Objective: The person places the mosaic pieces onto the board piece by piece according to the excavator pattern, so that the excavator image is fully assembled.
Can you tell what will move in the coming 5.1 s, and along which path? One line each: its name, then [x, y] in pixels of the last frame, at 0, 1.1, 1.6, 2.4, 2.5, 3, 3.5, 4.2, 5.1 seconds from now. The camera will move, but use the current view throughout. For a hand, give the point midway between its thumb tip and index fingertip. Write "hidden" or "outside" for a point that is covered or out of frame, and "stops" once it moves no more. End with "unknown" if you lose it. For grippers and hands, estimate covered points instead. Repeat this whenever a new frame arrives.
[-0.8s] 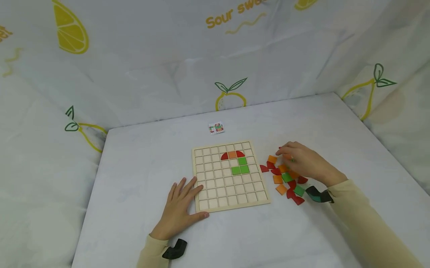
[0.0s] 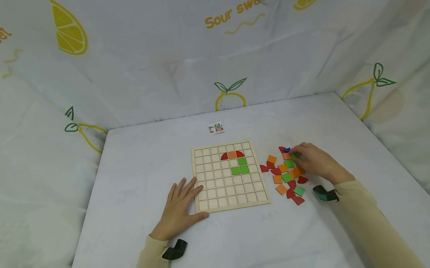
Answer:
green square tile: [296, 156] [265, 146] [240, 148] [238, 153] [236, 155] [228, 168] [227, 172] stops
green square tile: [289, 164] [289, 164] [289, 164] [289, 164] [289, 164] [289, 164] [289, 164] [289, 164] [271, 147]
red quarter-circle tile: [282, 150] [282, 150] [282, 150] [282, 150] [282, 150] [282, 150] [282, 150] hidden [277, 135]
blue and white tile: [287, 150] [287, 150] [287, 150] [287, 150] [287, 150] [287, 150] [287, 150] hidden [282, 137]
pale orange square tile: [286, 156] [286, 156] [286, 156] [286, 156] [286, 156] [286, 156] [286, 156] hidden [276, 141]
right hand: [298, 159] [267, 149] [244, 151] [239, 156] [238, 159] [229, 172] [227, 175] [266, 148] [283, 140]

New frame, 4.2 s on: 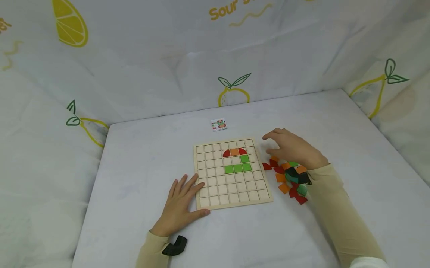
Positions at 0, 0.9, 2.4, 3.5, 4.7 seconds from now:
green square tile: [293, 164] [275, 145] [237, 146] [227, 161] [228, 162]
right hand: [270, 147] [287, 139] [240, 149] [229, 164] [278, 135]

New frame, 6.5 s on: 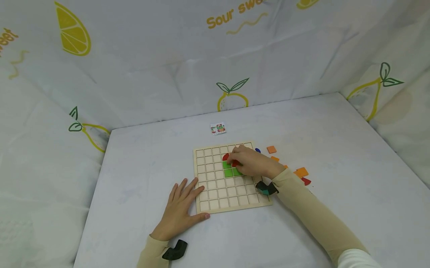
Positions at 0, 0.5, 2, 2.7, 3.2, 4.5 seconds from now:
blue and white tile: [258, 150] [258, 150] [258, 150] [258, 150] [258, 150] [252, 157]
right hand: [238, 166] [238, 164] [239, 165] [268, 145] [261, 151] [255, 160]

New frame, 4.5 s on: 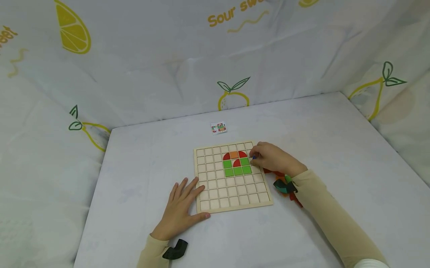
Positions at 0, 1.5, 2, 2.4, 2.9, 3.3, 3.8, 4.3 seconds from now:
right hand: [256, 160] [259, 163] [259, 162] [259, 162] [273, 152] [280, 151] [281, 148] [276, 151]

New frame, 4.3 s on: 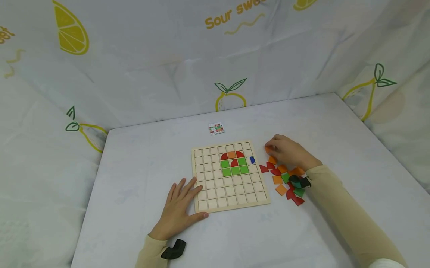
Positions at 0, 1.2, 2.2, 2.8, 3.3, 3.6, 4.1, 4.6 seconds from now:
pale orange square tile: [269, 148] [252, 168] stops
orange square tile: [272, 160] [272, 160] [272, 160] [272, 159] [272, 158] [273, 157] [260, 156] [248, 160]
right hand: [272, 151] [256, 171] [268, 164] [278, 162] [277, 161] [277, 160] [266, 159] [252, 163]

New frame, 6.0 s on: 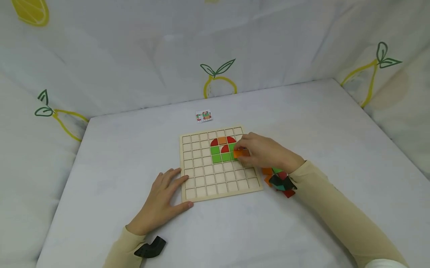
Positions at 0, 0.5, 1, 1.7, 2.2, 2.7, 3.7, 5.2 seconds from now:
orange square tile: [238, 154] [237, 163] stops
orange square tile: hidden hidden hidden [275, 158] [268, 142] [257, 138] [227, 166] [228, 166]
right hand: [242, 157] [242, 164] [242, 165] [273, 151] [272, 145] [262, 142] [230, 169] [240, 164]

